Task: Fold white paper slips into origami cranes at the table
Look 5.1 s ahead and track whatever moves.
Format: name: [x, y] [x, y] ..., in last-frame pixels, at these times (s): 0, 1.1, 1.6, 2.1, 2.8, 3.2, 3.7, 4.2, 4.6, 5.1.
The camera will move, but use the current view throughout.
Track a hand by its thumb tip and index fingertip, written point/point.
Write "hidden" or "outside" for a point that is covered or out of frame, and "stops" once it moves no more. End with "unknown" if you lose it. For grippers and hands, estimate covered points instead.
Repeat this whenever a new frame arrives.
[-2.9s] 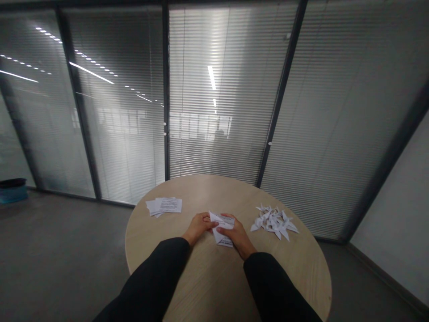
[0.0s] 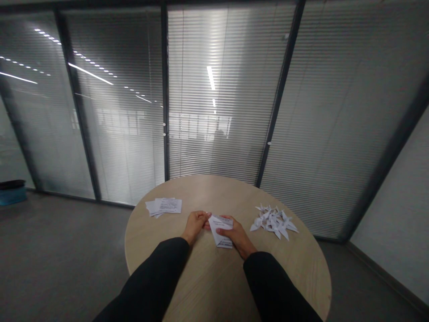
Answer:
left hand: [214, 213]/[211, 219] [216, 216]/[214, 220] [216, 216]/[214, 221] [217, 219]/[214, 222] [218, 220]/[214, 224] [216, 215]/[214, 221] [207, 209]/[205, 212] [210, 209]/[210, 219] stops

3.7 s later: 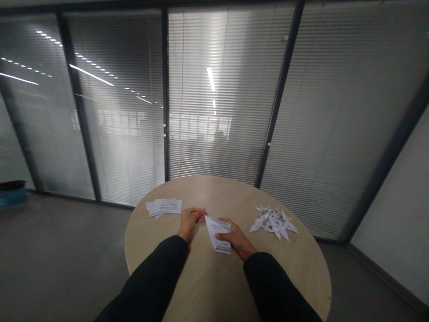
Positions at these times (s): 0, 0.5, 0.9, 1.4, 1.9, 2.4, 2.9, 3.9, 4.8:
left hand: [207, 209]/[205, 212] [210, 209]/[209, 220] [212, 212]/[209, 220] [212, 214]/[210, 220] [212, 215]/[212, 219] [216, 218]/[213, 217] [217, 220]/[215, 218] [212, 213]/[207, 204] [221, 223]/[222, 231]
right hand: [216, 237]/[218, 221] [216, 236]/[219, 220] [215, 236]/[219, 220] [216, 235]/[219, 219] [223, 216]/[218, 225] [216, 230]/[216, 227] [213, 227]/[215, 234] [212, 236]/[214, 239] [214, 230]/[214, 233]

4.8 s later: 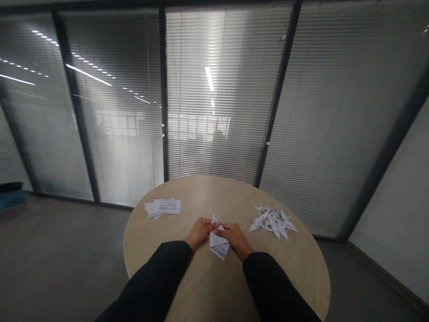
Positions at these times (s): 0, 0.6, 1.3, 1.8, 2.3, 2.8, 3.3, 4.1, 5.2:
partly folded white printed paper slip: [219, 240] [217, 242] [218, 241] [225, 235] [224, 231] [217, 232] [214, 227] [210, 228] [213, 233]
left hand: [222, 224]/[222, 232] [222, 227]/[218, 236] [224, 231]/[222, 240] [222, 231]/[223, 241] [221, 232]/[224, 221] [217, 219]/[214, 227] [211, 213]/[212, 219] [206, 207]/[208, 218] [216, 219]/[211, 222]
right hand: [214, 231]/[214, 233] [219, 221]/[218, 222] [224, 218]/[223, 220] [233, 215]/[232, 215] [232, 215]/[231, 216] [220, 224]/[225, 214] [222, 223]/[222, 213] [221, 228]/[210, 220] [216, 228]/[216, 233]

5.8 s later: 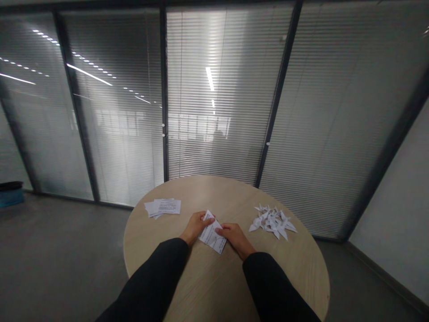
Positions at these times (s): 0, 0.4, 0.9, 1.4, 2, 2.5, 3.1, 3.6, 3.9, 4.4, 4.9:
partly folded white printed paper slip: [212, 233] [212, 234] [211, 235] [210, 236] [211, 237] [211, 237] [211, 237] [214, 233] [222, 227] [220, 229] [213, 215]
left hand: [216, 220]/[214, 221] [214, 216]/[212, 223] [213, 214]/[214, 219] [208, 209]/[210, 219] [216, 217]/[209, 224] [216, 219]/[209, 224] [217, 220]/[209, 224] [211, 210]/[213, 221] [214, 216]/[213, 220] [218, 224]/[217, 230] [209, 212]/[211, 215]
right hand: [214, 229]/[215, 233] [215, 229]/[215, 234] [215, 230]/[215, 235] [213, 232]/[213, 237] [214, 232]/[213, 235] [214, 232]/[214, 236] [214, 232]/[213, 236] [217, 228]/[217, 231] [225, 219]/[225, 218] [222, 220]/[224, 210] [220, 231]/[216, 216]

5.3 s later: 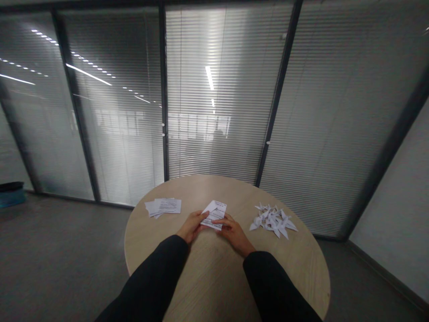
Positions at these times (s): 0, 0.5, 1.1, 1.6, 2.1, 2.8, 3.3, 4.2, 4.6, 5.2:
partly folded white printed paper slip: [214, 215] [215, 214] [216, 214] [219, 216] [221, 216] [222, 216] [221, 216] [223, 230] [223, 225] [223, 225]
left hand: [211, 212]/[213, 214] [212, 214]/[215, 215] [215, 217]/[217, 216] [218, 220]/[220, 218] [219, 222]/[223, 221] [223, 231]/[225, 225] [222, 228]/[222, 225] [222, 239]/[223, 237] [219, 229]/[219, 224] [218, 223]/[217, 214]
right hand: [216, 230]/[213, 222] [215, 228]/[212, 225] [217, 224]/[218, 224] [220, 220]/[223, 221] [222, 219]/[226, 219] [225, 218]/[227, 219] [226, 216]/[232, 206] [225, 217]/[225, 216] [230, 213]/[227, 214] [230, 213]/[226, 215]

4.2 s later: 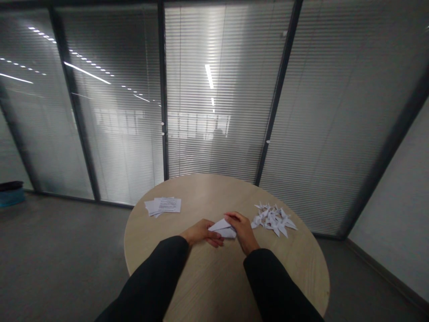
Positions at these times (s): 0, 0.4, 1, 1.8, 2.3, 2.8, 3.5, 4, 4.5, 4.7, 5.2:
left hand: [223, 238]/[224, 236] [219, 228]/[219, 223] [218, 222]/[217, 213] [219, 230]/[220, 226] [217, 223]/[214, 211] [219, 222]/[216, 213] [215, 213]/[216, 215] [214, 213]/[215, 215] [213, 213]/[215, 216] [212, 212]/[214, 216] [214, 211]/[212, 218]
right hand: [225, 216]/[225, 215] [231, 212]/[227, 212] [230, 212]/[226, 214] [217, 229]/[220, 224] [218, 229]/[224, 222] [214, 232]/[219, 224] [215, 230]/[218, 221] stops

